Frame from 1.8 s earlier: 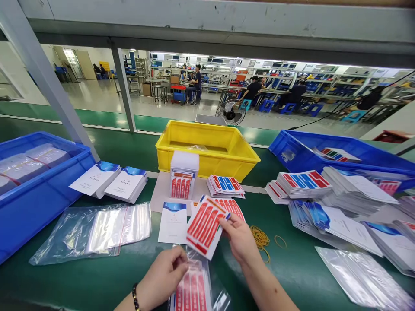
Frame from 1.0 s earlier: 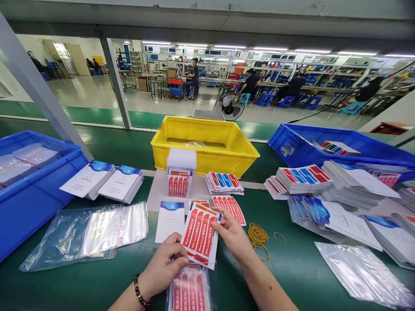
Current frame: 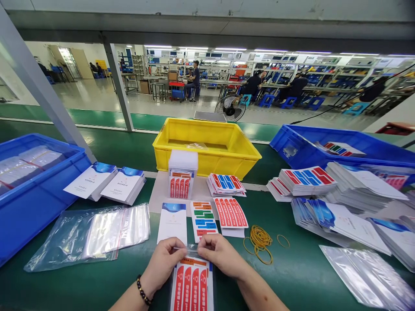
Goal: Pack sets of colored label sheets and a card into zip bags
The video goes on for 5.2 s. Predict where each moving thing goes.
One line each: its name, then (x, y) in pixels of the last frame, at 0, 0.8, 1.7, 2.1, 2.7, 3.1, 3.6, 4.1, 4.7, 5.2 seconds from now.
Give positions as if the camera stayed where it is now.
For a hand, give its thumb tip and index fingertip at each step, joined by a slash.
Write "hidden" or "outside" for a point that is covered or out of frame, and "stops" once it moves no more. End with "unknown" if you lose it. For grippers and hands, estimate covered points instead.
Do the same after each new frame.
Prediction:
set of red label sheets and card: (192, 286) (186, 294) stops
clear zip bag: (193, 280) (187, 291) (187, 291) (187, 291) (187, 291) hidden hidden hidden hidden hidden
clear zip bag: hidden hidden (120, 228) (162, 254) (159, 260) (184, 274) (187, 280) (184, 281) (187, 281) (189, 277)
left hand: (190, 250)/(184, 255) (164, 241)/(167, 240) (123, 232)/(125, 238) (173, 260)/(171, 274) (184, 253)/(178, 269) (184, 262)/(178, 277) (178, 258)/(185, 256) (175, 272)/(169, 283) (182, 289)/(174, 296) (182, 287)/(175, 296)
right hand: (197, 252)/(201, 257) (194, 252)/(189, 246) (195, 241)/(193, 248) (181, 258)/(174, 243) (185, 260)/(186, 271) (195, 249)/(194, 260) (191, 260)/(183, 265) (197, 244)/(189, 246) (181, 247)/(173, 235) (175, 247)/(170, 231)

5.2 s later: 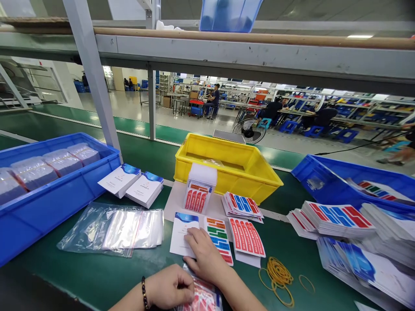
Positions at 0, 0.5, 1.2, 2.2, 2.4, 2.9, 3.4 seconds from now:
clear zip bag: (200, 293) (198, 295) (222, 290) stops
white and blue card: (184, 233) (185, 228) (184, 256) (190, 274) (183, 267) (183, 258) (182, 259)
multicolored label sheet: (219, 239) (219, 239) (219, 239) (227, 218) (209, 268) (195, 270) (195, 270)
left hand: (194, 299)/(187, 306) (195, 301)/(188, 306) (184, 251)/(190, 254) (188, 262)/(198, 271) (186, 248)/(200, 265) (195, 254)/(201, 262) (195, 254)/(199, 260)
right hand: (187, 258)/(183, 240) (172, 249)/(170, 244) (193, 264)/(187, 263) (234, 205)/(229, 202) (217, 232)/(214, 228) (236, 234)/(235, 236) (241, 236)/(241, 242)

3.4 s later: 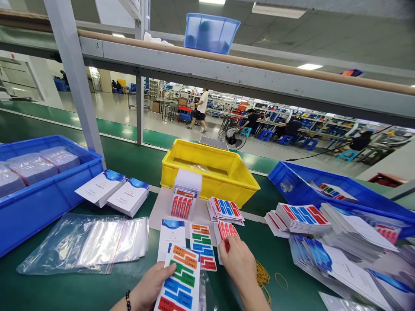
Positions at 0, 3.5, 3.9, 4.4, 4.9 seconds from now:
clear zip bag: (205, 292) (205, 292) (205, 292) (189, 300) (187, 306)
multicolored label sheet: (180, 281) hidden (190, 250) (228, 229) (208, 236)
red label sheet: (228, 233) (166, 303) (185, 290) (213, 238) (201, 257)
left hand: (179, 263)/(184, 269) (185, 261)/(189, 261) (186, 268)/(192, 272) (189, 283)/(190, 291) (190, 275)/(189, 286)
right hand: (224, 241)/(225, 247) (207, 230)/(180, 236) (212, 251)/(208, 262) (224, 240)/(221, 238) (211, 248)/(207, 242)

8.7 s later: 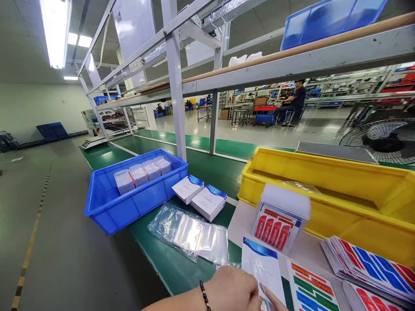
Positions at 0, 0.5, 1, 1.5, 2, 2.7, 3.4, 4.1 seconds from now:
clear zip bag: (254, 281) (246, 287) outside outside outside outside outside outside
white and blue card: (261, 266) (261, 266) (261, 266) (261, 266) (258, 264) (264, 252) outside outside
multicolored label sheet: (313, 292) (313, 292) (313, 292) (313, 292) (313, 292) (313, 292) (314, 297) (326, 271)
left hand: (258, 300)/(256, 303) (265, 297)/(268, 310) outside (261, 285)/(262, 297) (239, 299)/(235, 310) (236, 267)/(251, 302) (269, 307)/outside outside

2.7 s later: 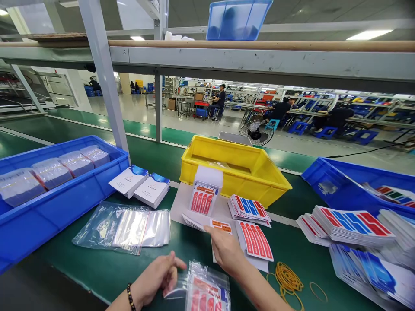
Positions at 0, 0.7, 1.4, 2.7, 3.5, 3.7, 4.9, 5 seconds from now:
clear zip bag: (178, 283) (240, 293) (240, 293) (240, 293) (240, 293) (215, 287) (212, 294) (212, 294)
white and blue card: (196, 222) (201, 283) (213, 279) (196, 246) hidden hidden hidden hidden
multicolored label sheet: (221, 228) (223, 241) (229, 222) (208, 268) (213, 235) (231, 223) (221, 236) (220, 237)
red label sheet: (255, 240) (255, 240) (255, 240) (255, 235) (211, 260) (227, 245) (219, 258) (218, 259)
left hand: (174, 247)/(186, 269) (195, 270)/(212, 284) (212, 260)/(219, 273) (207, 247)/(211, 256) (209, 251)/(214, 256) (208, 253)/(206, 257) (212, 263)/(209, 272) (210, 258)/(209, 268)
right hand: (213, 239)/(201, 229) (229, 228)/(224, 225) (243, 210)/(243, 214) (269, 249)/(255, 241) (228, 254)/(227, 240) (240, 241)/(236, 238) (228, 246)/(223, 236) (225, 249)/(220, 240)

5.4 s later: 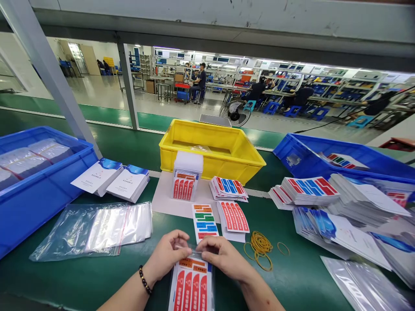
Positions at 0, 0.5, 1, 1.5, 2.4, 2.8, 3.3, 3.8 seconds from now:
stack of bagged label sets: hidden hidden hidden hidden (194, 288) (201, 278) (190, 229) (186, 184)
left hand: (193, 250)/(191, 245) (191, 246)/(187, 252) (190, 244)/(183, 250) (192, 253)/(187, 257) (183, 272)/(186, 271) (191, 261)/(185, 266) (178, 222)/(181, 220) (185, 179)/(173, 165)
right hand: (200, 256)/(196, 253) (200, 249)/(204, 256) (201, 253)/(210, 265) (200, 256)/(204, 265) (203, 273)/(200, 269) (207, 265)/(213, 276) (195, 229)/(188, 221) (190, 193)/(195, 182)

